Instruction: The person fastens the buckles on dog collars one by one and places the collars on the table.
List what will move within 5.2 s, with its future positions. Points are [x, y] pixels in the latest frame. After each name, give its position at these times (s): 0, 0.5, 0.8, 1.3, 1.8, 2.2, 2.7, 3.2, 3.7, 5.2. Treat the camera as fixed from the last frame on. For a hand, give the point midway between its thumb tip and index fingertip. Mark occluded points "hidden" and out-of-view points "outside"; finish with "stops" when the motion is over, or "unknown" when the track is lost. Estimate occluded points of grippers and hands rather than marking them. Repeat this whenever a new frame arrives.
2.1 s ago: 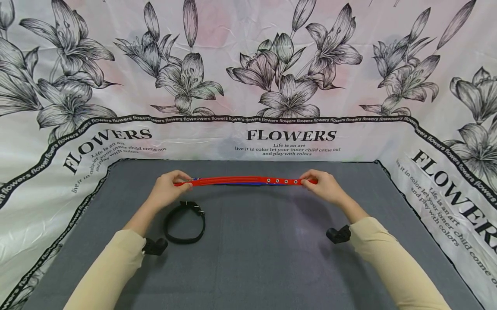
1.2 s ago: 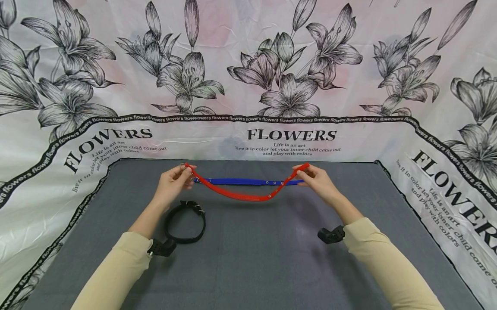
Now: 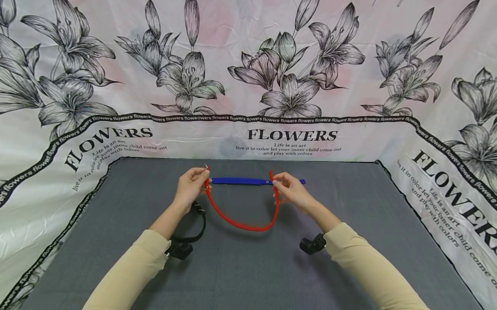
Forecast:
red dog collar: [246, 227] [248, 235] [250, 237] [252, 238] [253, 239] [252, 240] [249, 237] [247, 238] stops
left hand: [214, 171] [226, 176] [234, 179] [245, 184] [250, 186] [250, 187] [251, 188] [251, 189] stops
right hand: [276, 180] [269, 187] [267, 188] [261, 191] [259, 192] stops

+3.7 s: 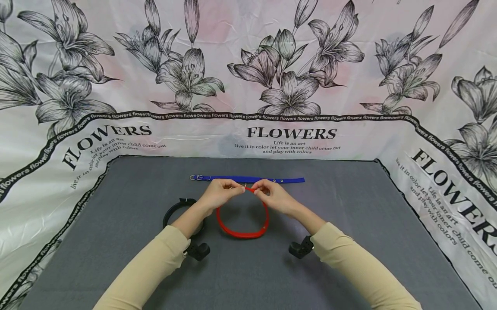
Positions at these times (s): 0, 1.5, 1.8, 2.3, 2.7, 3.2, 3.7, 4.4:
left hand: [249, 189] [251, 190] [250, 185] [250, 184] [248, 181] [246, 179] [248, 180] [250, 190]

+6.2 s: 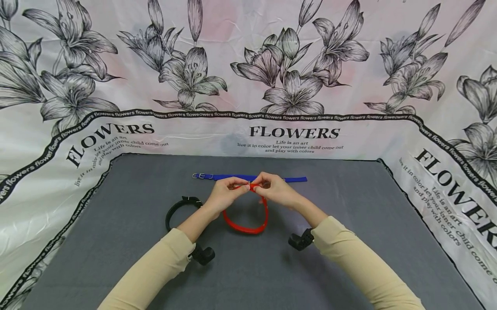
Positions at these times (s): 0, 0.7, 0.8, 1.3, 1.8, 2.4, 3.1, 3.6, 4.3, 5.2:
left hand: [254, 184] [253, 185] [253, 186] [250, 182] [240, 175] [247, 179] [246, 178] [252, 184] [256, 188] [256, 188]

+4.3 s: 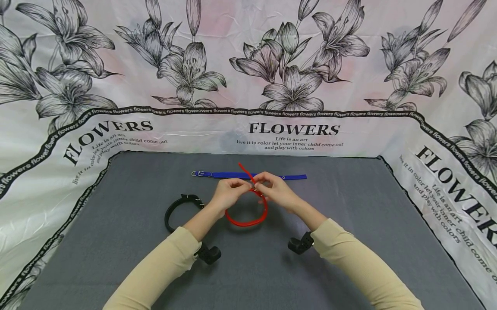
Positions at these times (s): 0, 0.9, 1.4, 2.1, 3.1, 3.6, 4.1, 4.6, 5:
red dog collar: [247, 224] [247, 226] [249, 223] [247, 221] [249, 229] [247, 230] [246, 230] [246, 233] [247, 234]

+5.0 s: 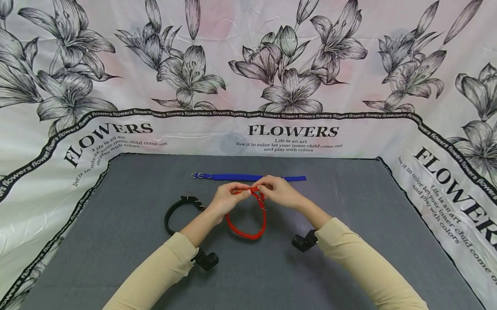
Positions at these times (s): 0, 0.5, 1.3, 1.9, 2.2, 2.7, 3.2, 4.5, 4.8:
left hand: [255, 189] [255, 188] [254, 187] [247, 182] [246, 183] [244, 193] [243, 198] [238, 190] [232, 181]
right hand: [259, 188] [260, 189] [259, 191] [259, 194] [260, 192] [260, 195] [259, 198] [265, 193] [273, 184]

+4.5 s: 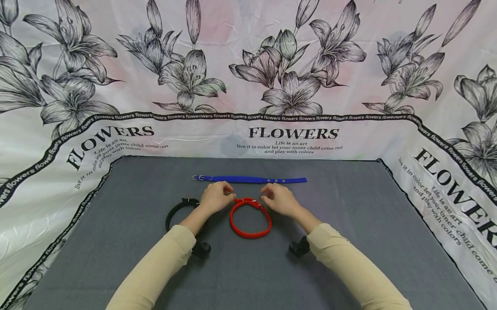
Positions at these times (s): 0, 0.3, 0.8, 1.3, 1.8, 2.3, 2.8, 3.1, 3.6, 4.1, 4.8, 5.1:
blue dog collar: [249, 179] [249, 179] [249, 180] [249, 180] [249, 182] [250, 174] [249, 174] [248, 175] [249, 173] [249, 188] [250, 199] [250, 206]
left hand: [239, 192] [233, 183] [228, 177] [226, 179] [224, 181] [224, 176] [216, 176] [213, 176] [215, 173] [218, 166] [222, 161] [224, 159]
right hand: [265, 195] [274, 186] [284, 180] [287, 181] [289, 183] [291, 177] [295, 177] [295, 178] [291, 173] [290, 166] [286, 160] [284, 161]

